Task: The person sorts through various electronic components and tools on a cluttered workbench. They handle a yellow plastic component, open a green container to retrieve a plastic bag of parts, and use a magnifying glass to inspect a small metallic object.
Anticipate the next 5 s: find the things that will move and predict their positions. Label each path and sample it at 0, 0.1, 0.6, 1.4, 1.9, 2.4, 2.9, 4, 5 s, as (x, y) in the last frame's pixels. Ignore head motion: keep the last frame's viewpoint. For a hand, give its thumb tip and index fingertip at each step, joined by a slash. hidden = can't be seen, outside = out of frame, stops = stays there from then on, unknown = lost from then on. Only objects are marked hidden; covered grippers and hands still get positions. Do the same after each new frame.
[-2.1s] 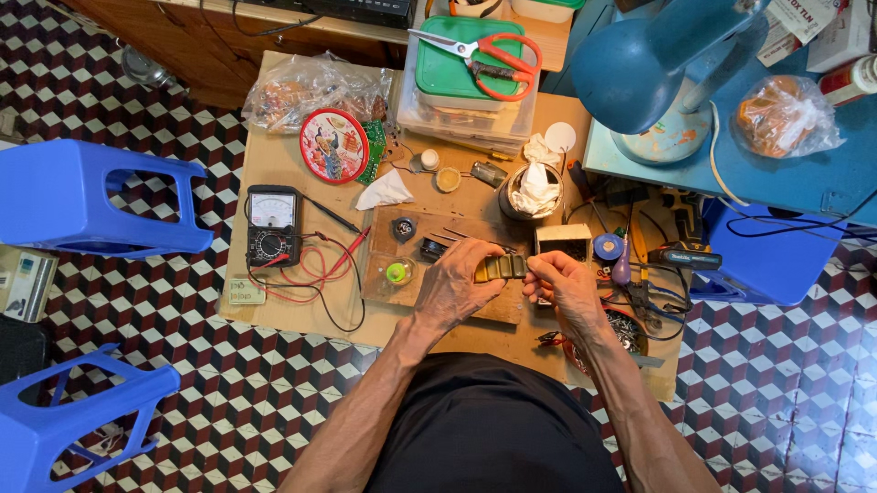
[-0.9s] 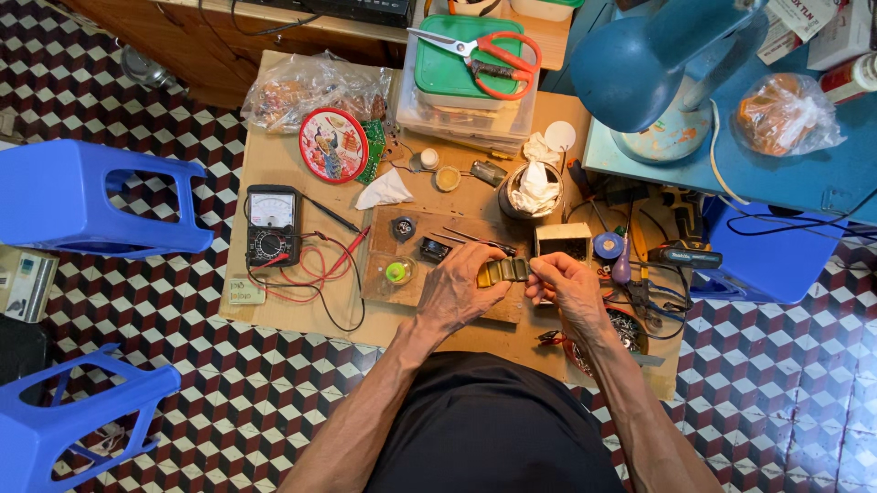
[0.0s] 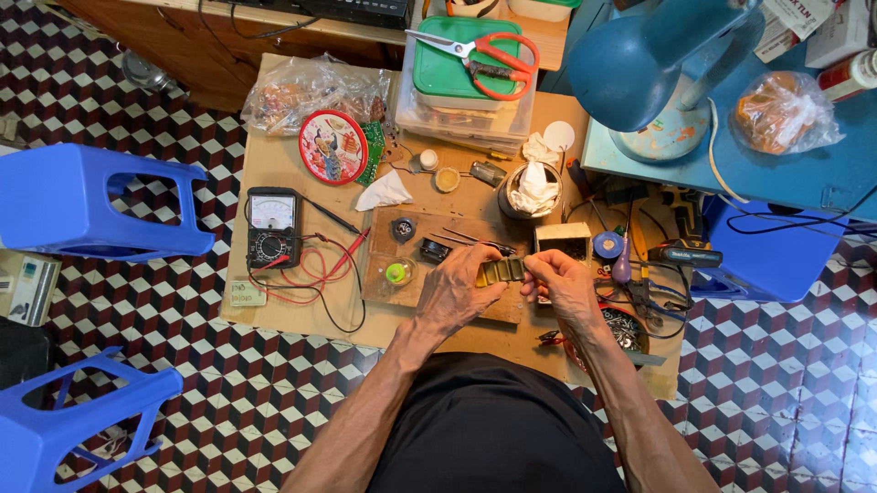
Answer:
yellow and metal switch assembly: (500, 271) (493, 272) (499, 261) (491, 264) (498, 269) (507, 269) (509, 271) (510, 279) (481, 272)
small black and metal component: hidden hidden hidden hidden hidden hidden hidden (524, 267) (584, 233)
left hand: (502, 283)/(491, 257) (504, 284)/(486, 251) (469, 250)/(488, 256) (488, 258)/(486, 239) (483, 260)/(497, 253) (502, 265)/(493, 244) (506, 269)/(499, 249) (512, 276)/(503, 257) (484, 279)/(477, 261)
right hand: (531, 259)/(527, 268) (533, 259)/(528, 265) (541, 238)/(531, 234) (513, 255)/(513, 243) (537, 252)/(527, 242) (522, 258)/(531, 238) (530, 259)/(535, 245) (535, 266)/(544, 255) (609, 234)/(589, 223)

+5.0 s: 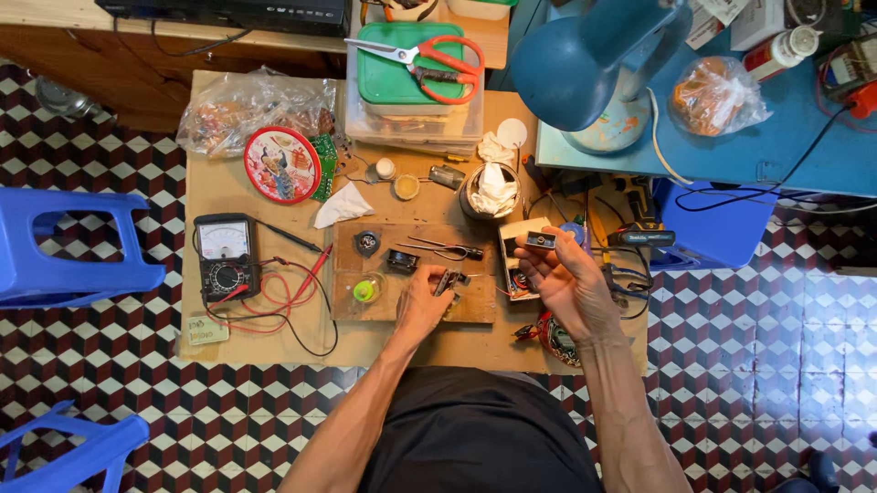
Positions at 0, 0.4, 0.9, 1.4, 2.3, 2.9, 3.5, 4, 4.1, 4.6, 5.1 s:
small black and metal component: (541, 240) (544, 231) (535, 191) (524, 170) (526, 177) (529, 170) (534, 177) (537, 182) (535, 184) (536, 189) (567, 213)
left hand: (450, 290)/(442, 272) (453, 302)/(442, 278) (538, 207)/(525, 170) (525, 178)/(518, 157) (530, 189)/(526, 172) (528, 185)/(533, 170) (533, 190)/(537, 168) (533, 197)/(536, 174) (534, 197)/(538, 172) (530, 196)/(542, 172) (561, 225)/(571, 194)
right hand: (565, 239)/(545, 228) (567, 229)/(546, 227) (557, 191)/(532, 185) (542, 174)/(539, 167) (541, 180)/(536, 171) (544, 175)/(541, 162) (544, 182)/(550, 166) (553, 187)/(554, 179) (548, 189)/(549, 181) (546, 190)/(547, 185) (579, 213)/(574, 217)

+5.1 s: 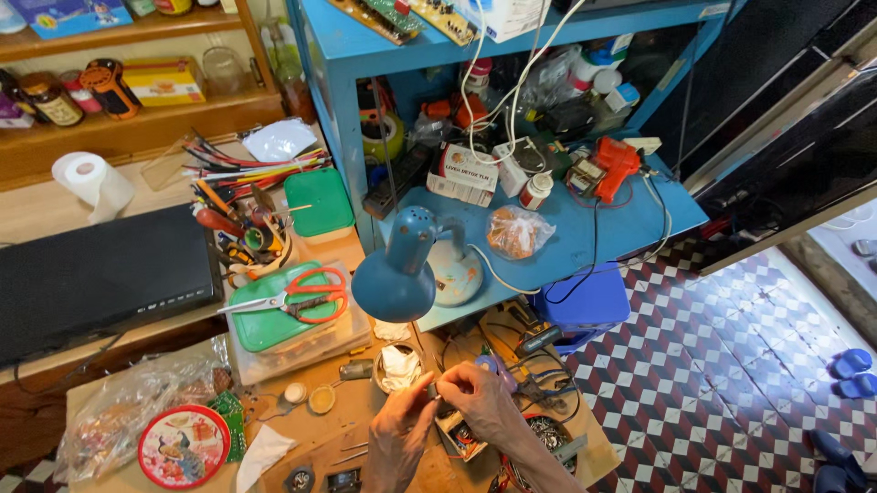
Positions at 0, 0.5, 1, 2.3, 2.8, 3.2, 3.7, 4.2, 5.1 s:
small black and metal component: (434, 390) (457, 391) (444, 391) (412, 372) (411, 373) (412, 373) (413, 372) (415, 370) hidden
left hand: (434, 404)/(428, 374) (457, 404)/(447, 382) (433, 405)/(431, 387) (408, 385)/(404, 374) (404, 385)/(405, 374) (405, 383)/(406, 373) (397, 384)/(406, 367) (403, 378)/(409, 365) (428, 404)/(409, 379)
right hand: (443, 386)/(444, 388) (466, 392)/(472, 391) (477, 384)/(467, 365) (421, 373)/(409, 362) (421, 374)/(411, 362) (421, 377)/(414, 363) (427, 368)/(419, 361) (429, 369)/(420, 362) (459, 367)/(460, 369)

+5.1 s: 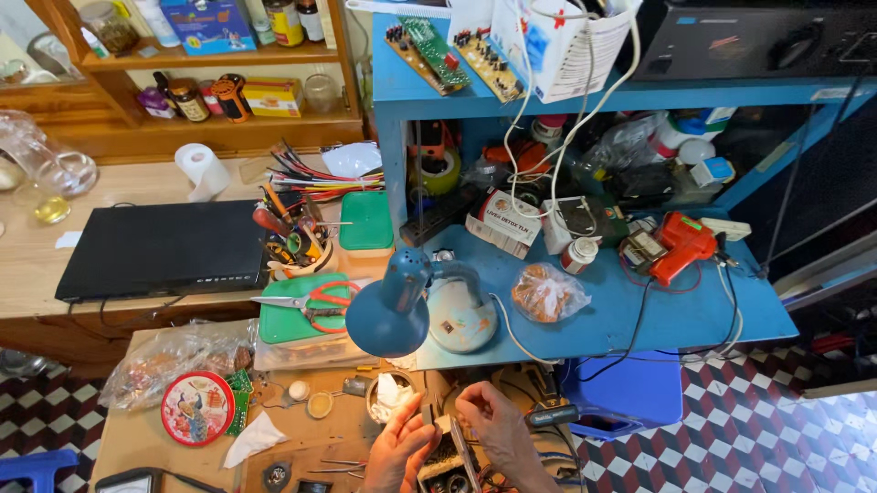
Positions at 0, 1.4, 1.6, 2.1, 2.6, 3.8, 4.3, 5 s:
small black and metal component: hidden (433, 465) (422, 472) (370, 488) (351, 488) outside hidden hidden
left hand: (427, 429)/(419, 399) (429, 473)/(416, 442) (422, 482)/(412, 449) outside/(363, 470) outside/(345, 484) outside outside (633, 387)/(638, 386)
right hand: (463, 402)/(464, 405) (459, 479)/(476, 430) (442, 486)/(444, 448) (386, 482)/(388, 459) (369, 478)/(366, 459) outside outside (748, 306)/(720, 290)

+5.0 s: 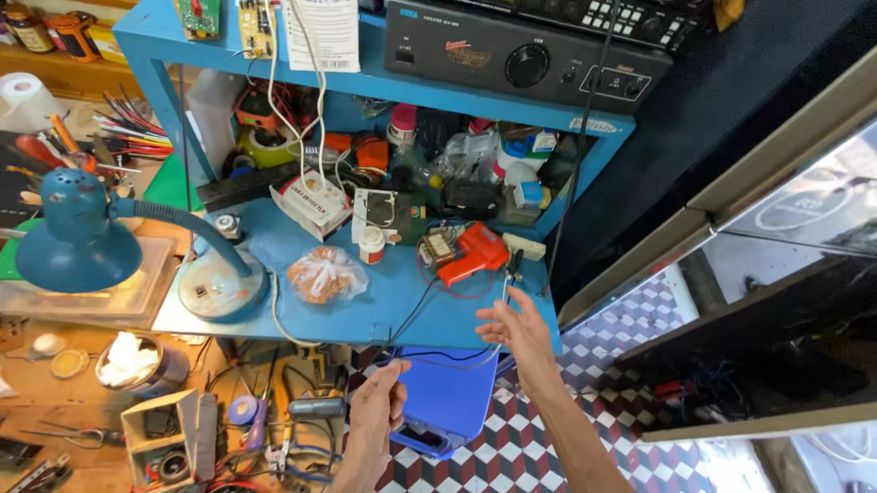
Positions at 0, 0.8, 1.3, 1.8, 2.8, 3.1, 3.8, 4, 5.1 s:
left hand: (391, 368)/(405, 370) (465, 329)/(476, 332) (472, 324)/(485, 327) (459, 329)/(470, 332) (428, 326)/(438, 323) (332, 342)/(349, 336) outside outside outside
right hand: (500, 302)/(503, 287) (543, 145)/(542, 156) (568, 123)/(559, 136) (492, 118)/(489, 131) (429, 156)/(424, 171) (392, 248)/(389, 258) outside outside (36, 328)/(48, 332)

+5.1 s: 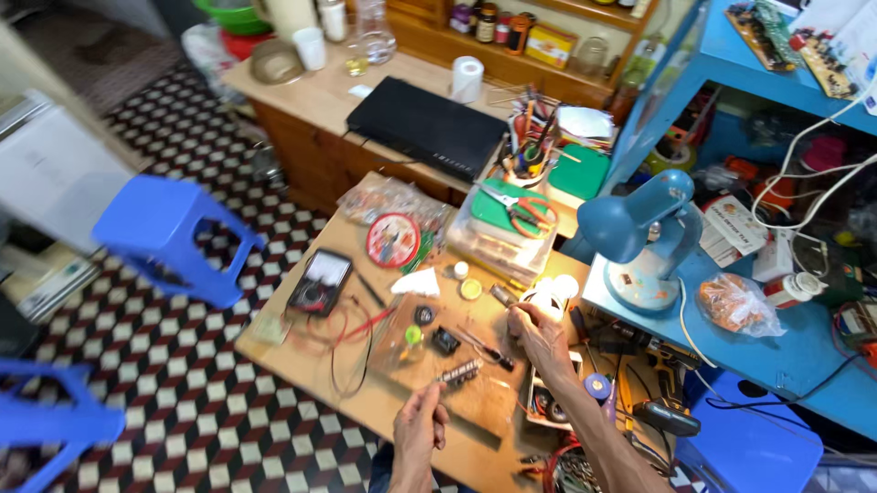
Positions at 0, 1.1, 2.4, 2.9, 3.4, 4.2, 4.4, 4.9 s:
plastic container with green lid: (580, 171) (572, 156) hidden (479, 297) (484, 408) (500, 399) stops
right hand: (515, 311)/(507, 313) (592, 184)/(590, 188) (610, 51)/(623, 38) (522, 345)/(528, 344) (506, 460)/(512, 447) (518, 457)/(526, 472) (513, 464)/(514, 476) (492, 470)/(482, 453)

